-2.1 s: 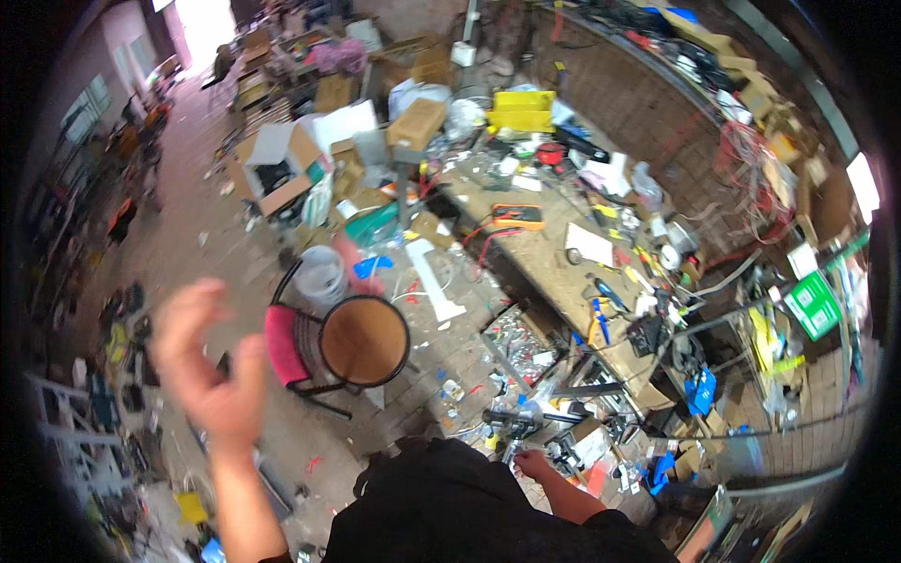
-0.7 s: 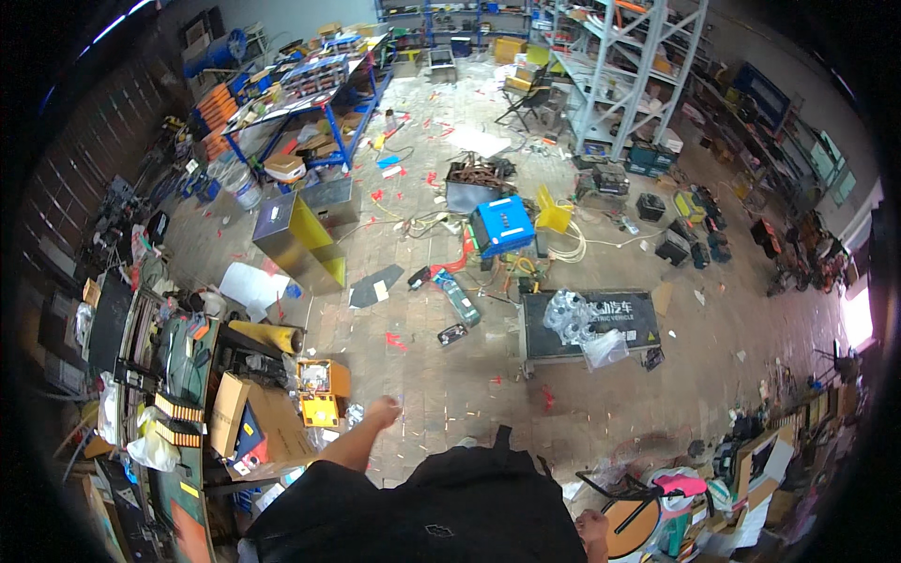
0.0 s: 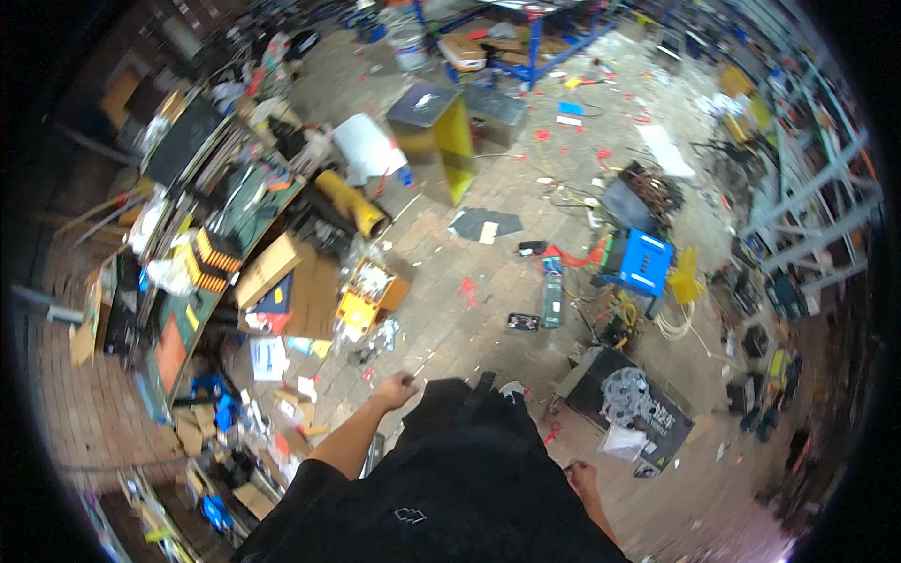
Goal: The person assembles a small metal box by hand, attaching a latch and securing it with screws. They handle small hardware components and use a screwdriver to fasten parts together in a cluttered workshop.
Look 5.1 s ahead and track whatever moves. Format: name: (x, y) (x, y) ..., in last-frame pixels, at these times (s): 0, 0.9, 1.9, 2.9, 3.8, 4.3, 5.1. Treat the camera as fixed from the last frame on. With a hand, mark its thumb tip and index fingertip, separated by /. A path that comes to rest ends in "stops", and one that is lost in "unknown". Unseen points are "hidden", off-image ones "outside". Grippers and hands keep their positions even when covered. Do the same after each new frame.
black cable: hidden hidden (487, 3) (487, 3) (491, 7) outside (465, 36)
small metal connector: hidden hidden hidden hidden (518, 154) (523, 138) (465, 76)
left hand: (416, 390)/(408, 379) (367, 327)/(366, 330) (411, 177)/(407, 180) (444, 146)/(432, 144) (511, 147)/(497, 157) (529, 132)/(521, 145) (464, 76)/(464, 79)
right hand: (571, 462)/(568, 462) (555, 310)/(555, 312) (576, 203)/(574, 207) (563, 45)/(562, 50) (546, 17)/(551, 18) outside (442, 21)/(437, 23)

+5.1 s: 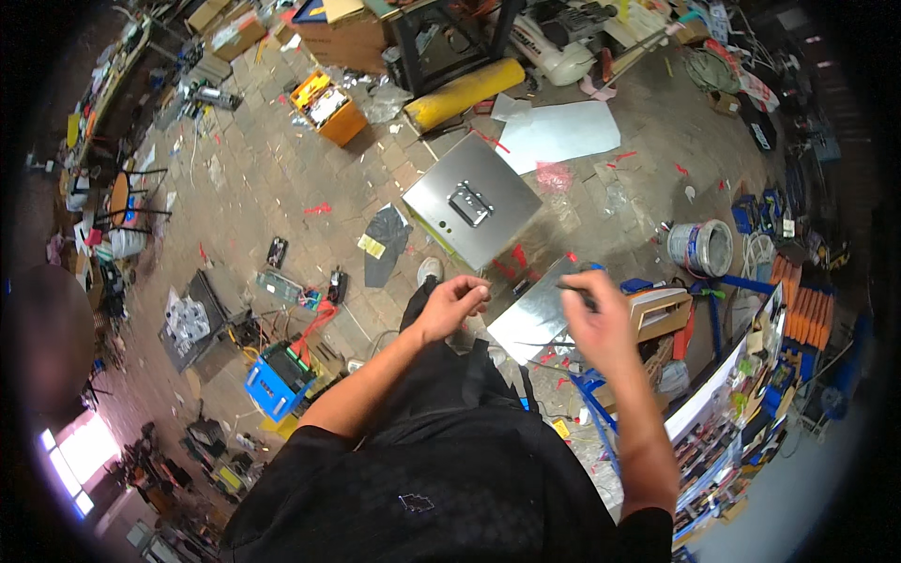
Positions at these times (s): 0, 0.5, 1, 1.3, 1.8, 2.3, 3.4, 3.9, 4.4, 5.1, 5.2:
black cable: (574, 327) (464, 246) (465, 249) (470, 251) (474, 252) (474, 248) hidden (476, 252) (488, 267) (497, 250) (497, 249)
small metal connector: (483, 291) (441, 247) (444, 246) (446, 246) (445, 247) (448, 240) hidden hidden hidden hidden hidden
left hand: (477, 289)/(481, 286) (440, 245)/(438, 242) (451, 244)/(452, 240) (453, 243)/(454, 239) (454, 243)/(456, 237) (449, 236)/(453, 240) (448, 233)/(447, 238) (453, 230)/(450, 241) (460, 240)/(459, 248) stops
right hand: (568, 293)/(569, 279) (448, 238)/(456, 233) (448, 240)/(453, 234) (448, 239)/(454, 235) (451, 238)/(460, 236) (452, 234)/(459, 235) (448, 238)/(461, 245) (453, 237)/(461, 234) (450, 237)/(459, 237) (453, 235)/(468, 234) (454, 235)/(468, 235)

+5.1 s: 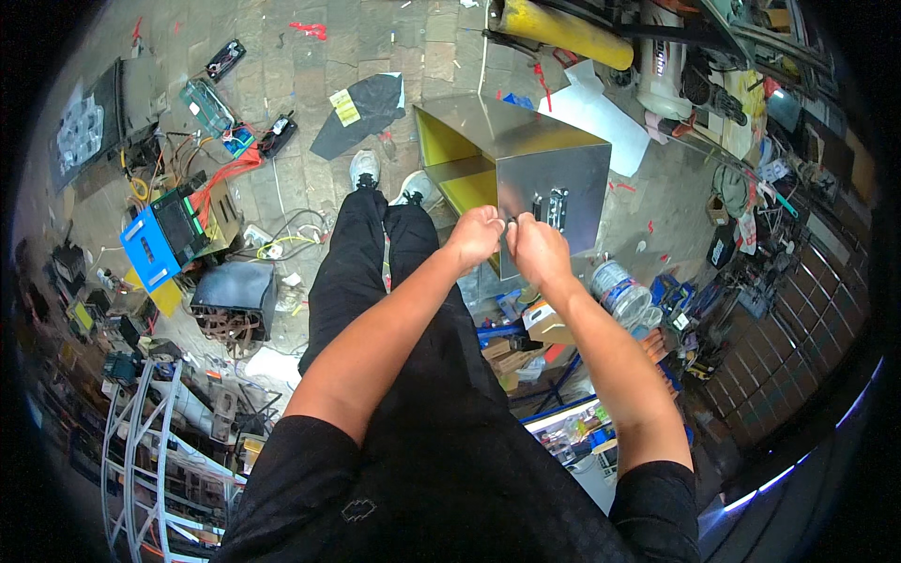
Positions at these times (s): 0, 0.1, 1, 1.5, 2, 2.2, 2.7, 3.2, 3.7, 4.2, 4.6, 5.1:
black cable: (510, 232) (509, 231) (498, 279) (509, 277) (507, 262) (515, 240) (500, 289) (504, 284) (494, 277) (505, 228) (511, 231) (512, 238)
right hand: (514, 226)/(525, 235) (513, 227)/(524, 235) (507, 225)/(511, 238) (518, 217)/(517, 233) (517, 230)/(528, 240) (521, 236)/(532, 242) (507, 218)/(505, 246) (500, 218)/(502, 240) (498, 213)/(503, 232) (511, 227)/(508, 236) (516, 233)/(512, 240) (508, 238)/(510, 241)

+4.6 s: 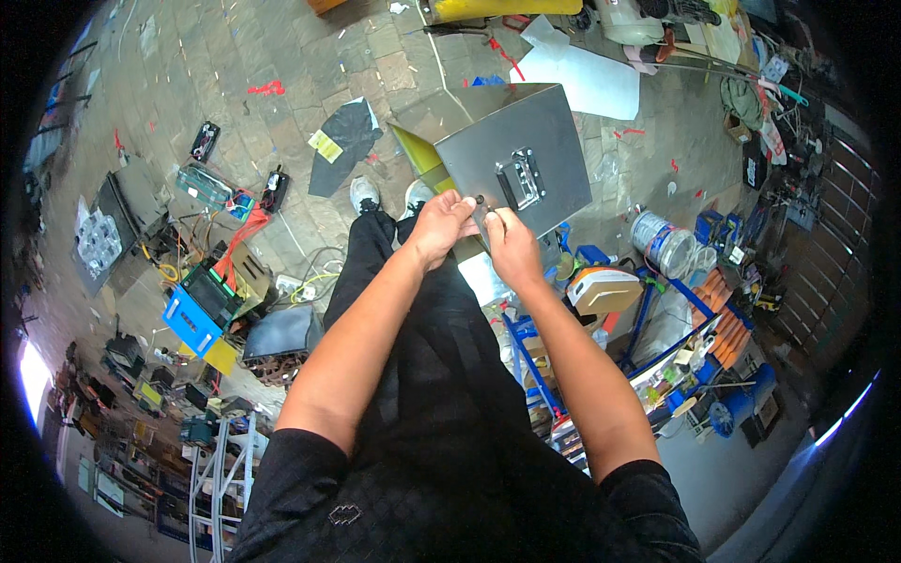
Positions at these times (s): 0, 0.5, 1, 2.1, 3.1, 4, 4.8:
small metal connector: (472, 207) (469, 209) (448, 208) (467, 206) (475, 209) hidden (476, 205)
left hand: (474, 199)/(474, 206) (476, 206)/(471, 202) (460, 208)/(447, 205) (477, 207)/(475, 206) (482, 206)/(477, 209) (482, 200)/(483, 210) (479, 209)/(467, 214)

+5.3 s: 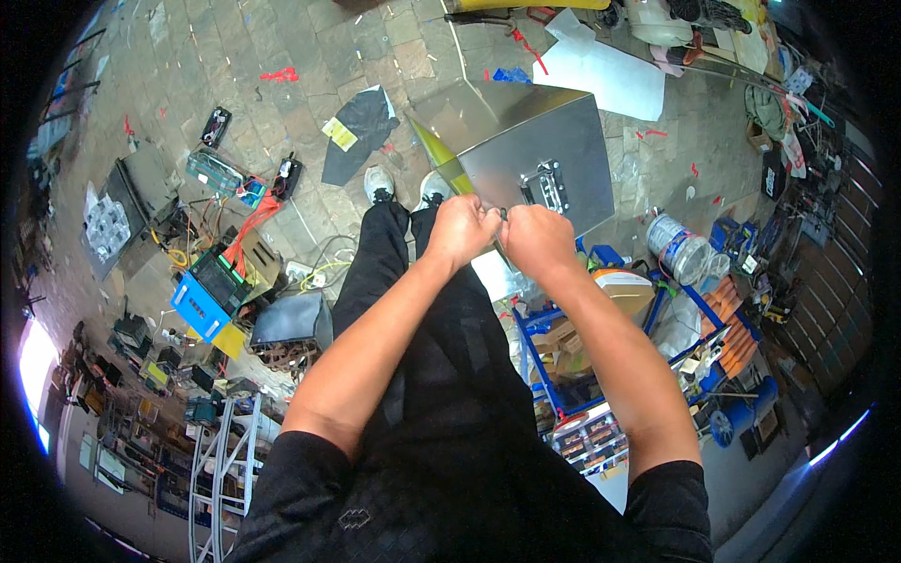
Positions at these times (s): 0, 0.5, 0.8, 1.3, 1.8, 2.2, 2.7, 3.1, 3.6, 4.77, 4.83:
black cable: (504, 217) (504, 217) (503, 216) hidden hidden hidden hidden (501, 266) (503, 224) (505, 261) (506, 262)

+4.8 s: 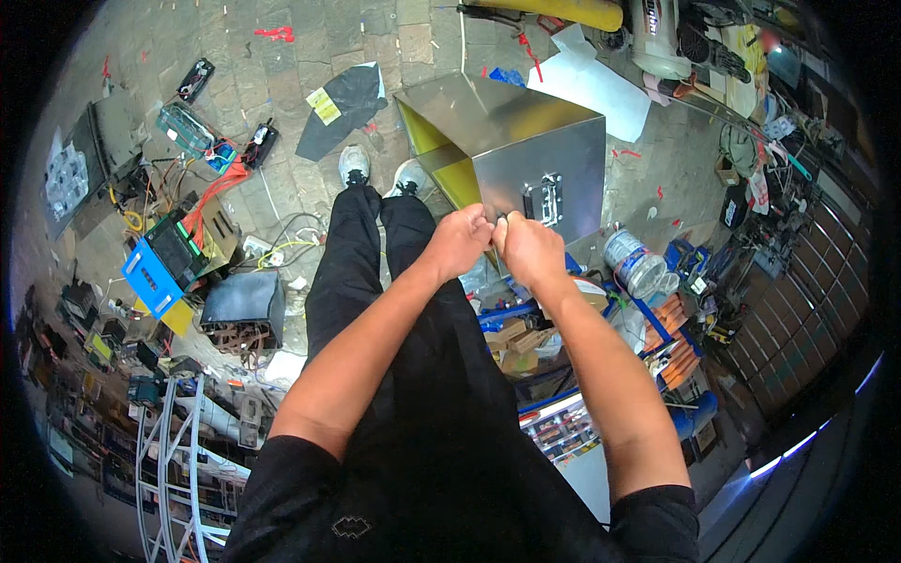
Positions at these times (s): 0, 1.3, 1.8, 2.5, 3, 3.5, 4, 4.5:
black cable: (497, 260) (475, 277) (485, 264) (483, 298) (499, 255) (472, 300) (459, 314) (501, 454)
small metal connector: hidden hidden (477, 208) (459, 199) (456, 187) (439, 174) (439, 144) (444, 138)
left hand: (491, 225)/(485, 231) (481, 214)/(481, 217) (483, 206)/(480, 210) (469, 197)/(467, 191) (465, 170)/(462, 181) (463, 158)/(454, 166) (455, 129)/(440, 148) (452, 130)/(448, 140)
right hand: (500, 223)/(514, 234) (490, 214)/(484, 226) (492, 251)/(490, 263) (526, 305)/(516, 304) (500, 335)/(486, 333) (476, 371)/(462, 370) (465, 384)/(451, 379) (536, 485)/(519, 487)

